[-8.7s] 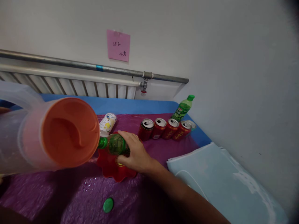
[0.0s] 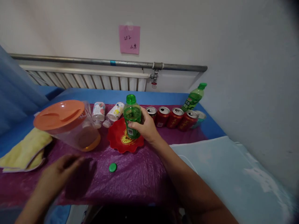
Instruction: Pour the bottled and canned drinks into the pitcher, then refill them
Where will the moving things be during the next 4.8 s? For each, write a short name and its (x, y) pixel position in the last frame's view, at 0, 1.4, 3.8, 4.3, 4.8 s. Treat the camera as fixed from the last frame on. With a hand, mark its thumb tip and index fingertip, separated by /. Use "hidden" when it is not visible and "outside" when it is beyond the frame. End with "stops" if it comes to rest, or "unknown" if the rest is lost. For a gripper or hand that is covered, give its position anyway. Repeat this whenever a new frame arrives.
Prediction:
green plastic bottle: (133, 119) (120, 126) (179, 101) stops
green bottle cap: (113, 167) hidden (186, 88) stops
clear bottle with white and yellow label: (115, 113) (115, 113) (111, 112) (116, 109) (114, 142)
right hand: (129, 123)/(132, 107) (118, 141)/(119, 115) (119, 114)/(112, 107) (121, 113)/(114, 105) (124, 146)/(115, 133)

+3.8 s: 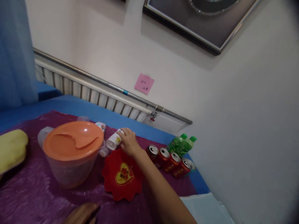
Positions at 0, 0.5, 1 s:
clear bottle with white and yellow label: (115, 139) (120, 137) (123, 187)
right hand: (122, 143)/(116, 134) (123, 142)/(119, 131) (129, 192)/(124, 172)

